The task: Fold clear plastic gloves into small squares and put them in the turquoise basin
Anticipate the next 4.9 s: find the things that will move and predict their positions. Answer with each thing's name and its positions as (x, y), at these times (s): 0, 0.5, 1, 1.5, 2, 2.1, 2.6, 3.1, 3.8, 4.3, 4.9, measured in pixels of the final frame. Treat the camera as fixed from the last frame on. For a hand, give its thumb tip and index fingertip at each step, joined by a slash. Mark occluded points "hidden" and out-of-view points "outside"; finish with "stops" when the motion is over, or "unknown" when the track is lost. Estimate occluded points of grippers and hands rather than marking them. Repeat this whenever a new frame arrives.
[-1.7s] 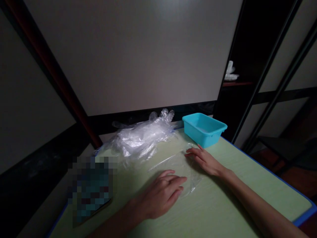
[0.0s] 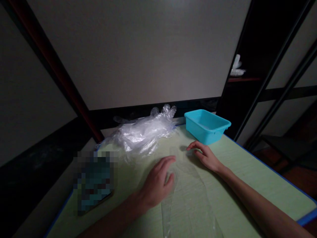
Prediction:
left hand: (170, 172)/(176, 160) (182, 180)/(188, 167) (175, 172)/(182, 167) (177, 176)/(187, 170) (178, 179)/(186, 173) (179, 179)/(186, 174) (190, 172)/(195, 154) (188, 174)/(196, 158) (189, 174)/(197, 161) (188, 174)/(197, 161) (188, 174)/(196, 159)
right hand: (195, 151)/(188, 149) (188, 164)/(184, 148) (192, 165)/(186, 148) (190, 168)/(185, 151) (191, 170)/(185, 150) (191, 171)/(185, 150) (193, 172)/(187, 144) (195, 171)/(188, 143) (198, 178)/(189, 144) (205, 186)/(189, 149) (195, 171)/(187, 146)

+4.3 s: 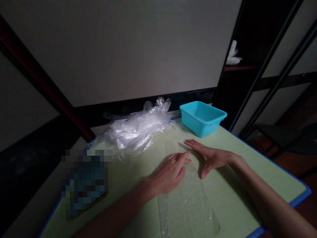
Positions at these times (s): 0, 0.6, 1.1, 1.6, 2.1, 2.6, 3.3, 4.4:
clear plastic glove: (185, 192) (185, 192) (184, 192) (184, 191) (184, 191) (184, 192) (185, 192) (182, 199)
left hand: (185, 168)/(193, 155) (184, 168)/(192, 153) (183, 168)/(192, 154) (183, 167)/(192, 153) (180, 166)/(189, 152) (180, 167)/(193, 158) (177, 157)/(180, 145) (159, 180)/(163, 179)
right hand: (202, 179)/(185, 142) (191, 165)/(182, 140) (202, 180)/(183, 144) (195, 173)/(183, 142) unknown

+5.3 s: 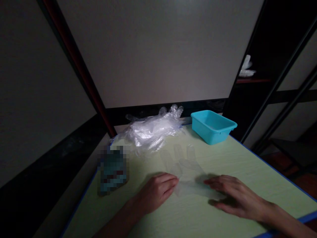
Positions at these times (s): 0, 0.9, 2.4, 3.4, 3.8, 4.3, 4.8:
clear plastic glove: (190, 182) (190, 185) (182, 162) (183, 163) (183, 163) (179, 164) (178, 164)
left hand: (176, 187)/(183, 183) (177, 192)/(185, 190) (167, 163)/(161, 155) (170, 177)/(163, 152) (170, 173)/(165, 153) (173, 172)/(174, 157) (171, 173)/(167, 157)
right hand: (218, 207)/(208, 189) (212, 184)/(200, 180) (197, 161)/(194, 153) (199, 163)/(196, 152) (199, 163)/(195, 152) (187, 172)/(181, 156) (188, 173)/(184, 155)

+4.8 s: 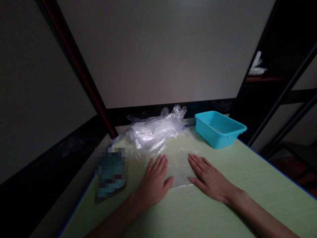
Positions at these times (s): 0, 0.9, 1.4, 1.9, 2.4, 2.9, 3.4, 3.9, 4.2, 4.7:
left hand: (173, 179)/(169, 161) (187, 211)/(189, 177) (178, 187)/(178, 165) (175, 182)/(171, 158) stops
right hand: (191, 180)/(187, 159) (191, 198)/(184, 172) (205, 193)/(199, 168) (191, 175)/(186, 154) (192, 176)/(186, 155) (192, 174)/(188, 154) (194, 173)/(191, 155) (195, 173)/(193, 157) (195, 173)/(193, 157) (198, 177)/(194, 156)

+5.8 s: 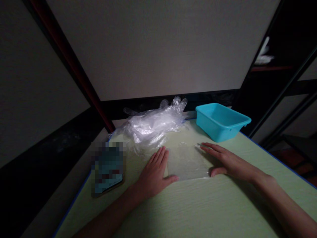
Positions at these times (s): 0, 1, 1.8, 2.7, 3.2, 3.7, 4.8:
clear plastic glove: (186, 163) (187, 163) (187, 163) (188, 162) (187, 163) (186, 162) (190, 169)
left hand: (177, 179)/(169, 152) (174, 182)/(170, 152) (175, 189)/(175, 158) (172, 182)/(175, 172) (173, 185)/(178, 177) (173, 187)/(178, 177) (167, 170)/(169, 174)
right hand: (210, 175)/(200, 147) (207, 178)/(197, 150) (209, 170)/(199, 153) (213, 173)/(212, 175) (215, 181)/(218, 186) (214, 177)/(211, 181) (212, 162)/(210, 167)

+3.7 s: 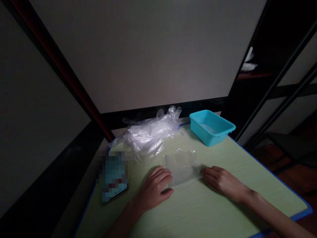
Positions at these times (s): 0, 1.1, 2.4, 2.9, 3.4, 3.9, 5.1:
clear plastic glove: (182, 167) (186, 174) (180, 184) (183, 183) (183, 183) (184, 182) (181, 179)
left hand: (172, 190)/(176, 181) (167, 176)/(168, 179) (176, 156)/(176, 161) (166, 164)/(169, 166) (160, 173)/(162, 178) (164, 177)/(168, 174) (189, 194)/(179, 162)
right hand: (205, 179)/(203, 182) (203, 167)/(202, 171) (197, 180)/(202, 182) (205, 177)/(196, 162) (204, 190)/(182, 159) (205, 191)/(186, 159) (184, 177)/(181, 159)

